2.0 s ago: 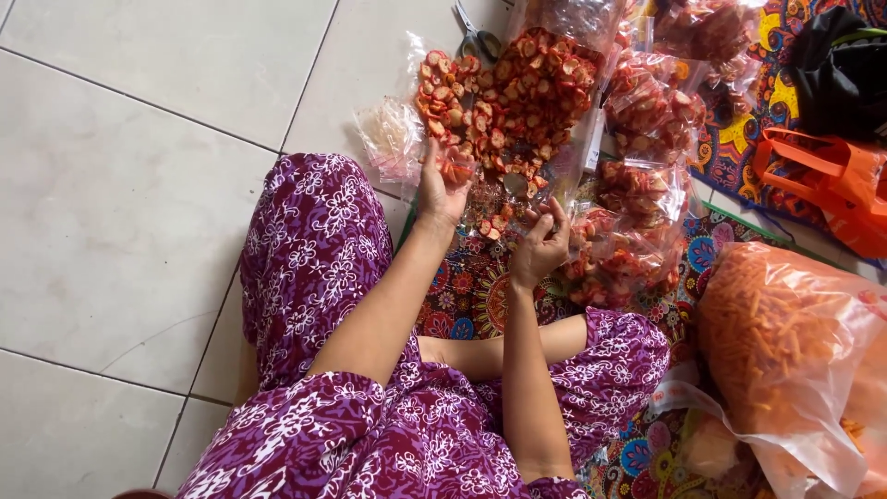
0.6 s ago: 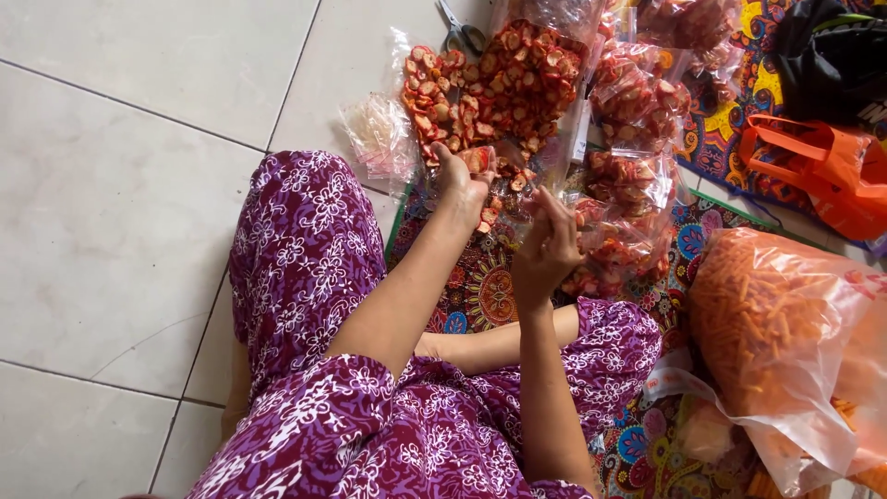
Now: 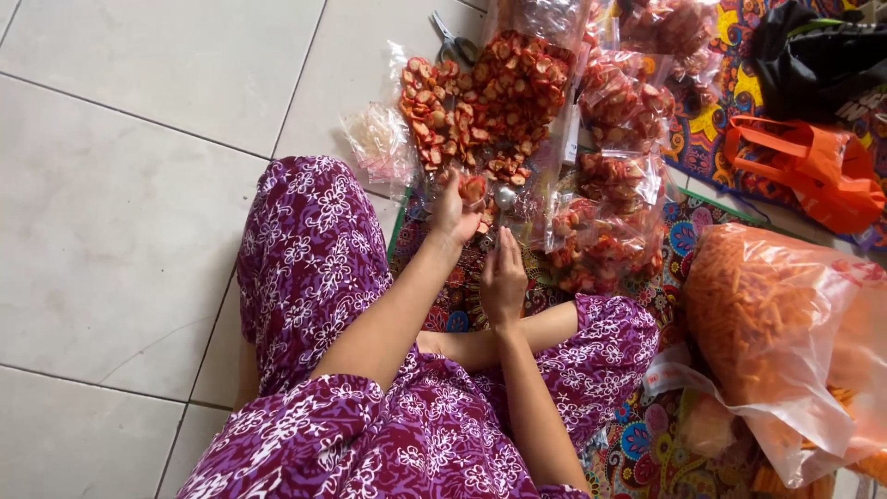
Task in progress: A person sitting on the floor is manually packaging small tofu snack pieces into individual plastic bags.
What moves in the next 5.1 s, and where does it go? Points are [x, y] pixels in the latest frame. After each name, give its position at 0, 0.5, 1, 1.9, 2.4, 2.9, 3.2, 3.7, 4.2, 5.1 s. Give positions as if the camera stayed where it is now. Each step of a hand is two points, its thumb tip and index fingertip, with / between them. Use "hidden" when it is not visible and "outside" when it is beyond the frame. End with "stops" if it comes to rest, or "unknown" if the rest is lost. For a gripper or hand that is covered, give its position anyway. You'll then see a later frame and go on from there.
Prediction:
small clear plastic snack bag: [473, 189] [486, 198] [495, 181] [496, 205] [499, 193] [481, 237] [473, 238] [471, 253] [491, 251] [492, 257]
left hand: [449, 165]/[461, 178] [470, 178]/[465, 184] [456, 174]/[456, 159] [499, 178]/[500, 183] [504, 183]/[489, 153] [476, 216]/[472, 217] [475, 214]/[471, 214] [478, 215]/[475, 216] [515, 252]/[506, 227] [502, 234]/[496, 231]
right hand: [491, 253]/[499, 229] [503, 195]/[504, 196] [504, 179]/[508, 185] [505, 197]/[505, 193] [516, 198]/[518, 197] [515, 240]/[497, 229] [485, 251]/[485, 249] [482, 260]/[479, 261] [506, 247]/[504, 240] [511, 247]/[510, 240]

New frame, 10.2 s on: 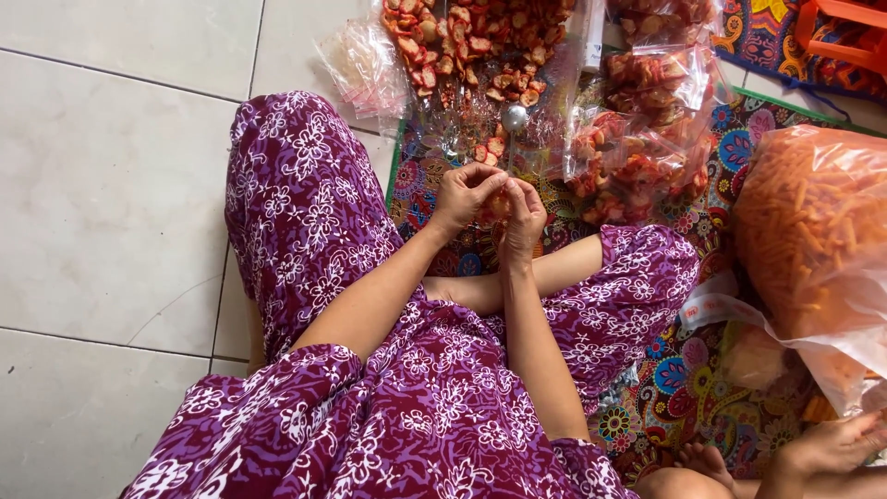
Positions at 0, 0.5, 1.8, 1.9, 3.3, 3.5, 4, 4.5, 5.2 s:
small clear plastic snack bag: [495, 204] [487, 187] [484, 207] [479, 207] [683, 196] [688, 199] hidden hidden hidden
small clear plastic snack bag: hidden hidden hidden hidden [354, 66] [365, 68] [422, 90] [481, 168] [509, 175]
left hand: [508, 174]/[506, 171] [486, 153]/[484, 154] [480, 171]/[481, 175] [479, 178]/[478, 179] [322, 70]/[341, 84] [365, 78]/[351, 76] [397, 91]/[389, 100] [477, 173]/[458, 162] [489, 187]/[494, 182]
right hand: [512, 181]/[512, 180] [513, 183]/[512, 184] [500, 184]/[489, 179] [485, 201]/[488, 197] [707, 208]/[706, 187] [702, 213]/[707, 196] [621, 202]/[624, 184] [522, 196]/[520, 187] [492, 197]/[493, 197]

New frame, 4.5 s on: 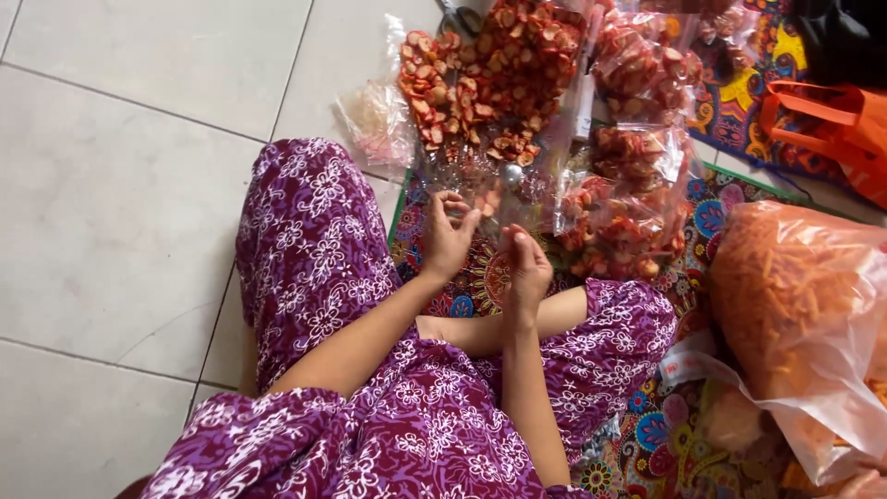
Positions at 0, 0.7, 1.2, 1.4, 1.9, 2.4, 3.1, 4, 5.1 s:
metal spoon: [509, 190] [509, 190] [509, 190] [509, 190] [509, 190] [509, 190] [509, 190] [507, 220] [501, 69]
small clear plastic snack bag: [481, 208] [507, 215] [507, 214] [502, 214] [497, 226] [495, 221] [453, 215] [442, 198] [435, 199]
left hand: [477, 212]/[460, 200] [488, 225]/[492, 221] [488, 227]/[489, 204] [490, 223]/[487, 202] [487, 231]/[483, 223] [481, 210]/[490, 201] [457, 195]/[443, 184] [431, 175]/[438, 163] [435, 186]/[440, 183]
right hand: [518, 235]/[516, 227] [490, 234]/[491, 234] [490, 233]/[493, 231] [486, 235]/[493, 227] [506, 230]/[506, 235] [508, 238]/[516, 229] [454, 240]/[465, 221] [498, 237]/[507, 237] [533, 82]/[539, 73]

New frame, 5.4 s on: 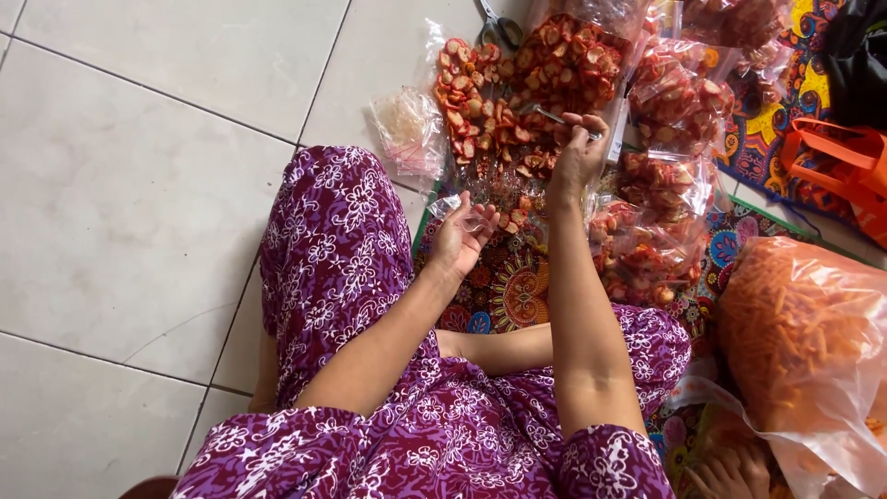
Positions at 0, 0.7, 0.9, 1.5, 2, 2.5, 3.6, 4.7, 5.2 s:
metal spoon: [542, 112] [572, 192] [556, 217] hidden hidden [538, 193] [561, 172] [579, 149] [574, 143]
small clear plastic snack bag: [462, 211] [468, 203] [472, 200] [491, 210] [488, 216] [459, 209] [486, 159] [532, 146] [522, 131]
left hand: [465, 197]/[469, 194] [460, 185]/[471, 177] [460, 181]/[470, 166] [467, 182]/[483, 166] [488, 182]/[451, 172] [440, 172]/[457, 180] [459, 121]/[479, 142] [497, 125]/[520, 110] [484, 111]/[506, 107]
right hand: [578, 128]/[589, 119] [606, 189]/[604, 177] [573, 231]/[570, 221] [497, 236]/[495, 235] [491, 240]/[493, 238] [561, 198]/[572, 193] [595, 189]/[601, 185] [613, 138]/[613, 124] [614, 157]/[611, 138]

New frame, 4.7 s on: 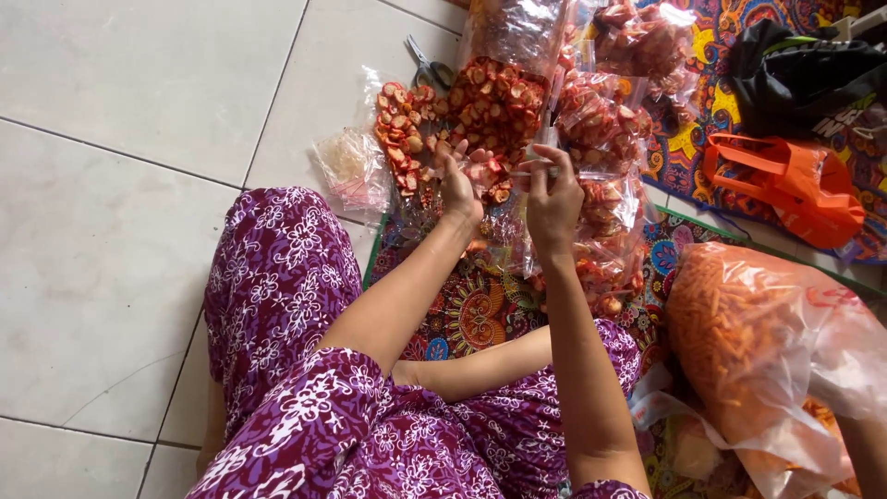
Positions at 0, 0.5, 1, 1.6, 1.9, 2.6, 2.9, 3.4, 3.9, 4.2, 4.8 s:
metal spoon: [507, 173] [500, 168] [505, 189] [509, 178] [498, 167] [511, 178] [477, 174] [528, 208] [524, 166] stops
small clear plastic snack bag: [475, 173] [467, 160] [442, 169] [430, 171] [435, 177] [449, 175] [459, 180] [446, 177] [441, 177] [438, 182] [447, 183]
left hand: [440, 157]/[461, 142] [429, 145]/[450, 140] [407, 121]/[437, 151] [390, 144]/[431, 157] [399, 139]/[436, 166] [404, 141]/[450, 162] [422, 140]/[447, 170] [410, 151]/[451, 164] [413, 170]/[429, 176] [404, 162]/[438, 172] [417, 163]/[448, 170]
right hand: [535, 161]/[533, 149] [536, 178]/[532, 161] [525, 192]/[529, 184] [539, 174]/[546, 167] [526, 171]/[532, 165] [558, 192]/[562, 181] [509, 184]/[503, 172] [559, 205]/[557, 192] [553, 171]/[559, 163] [546, 166]/[552, 159] [554, 180]/[560, 172]

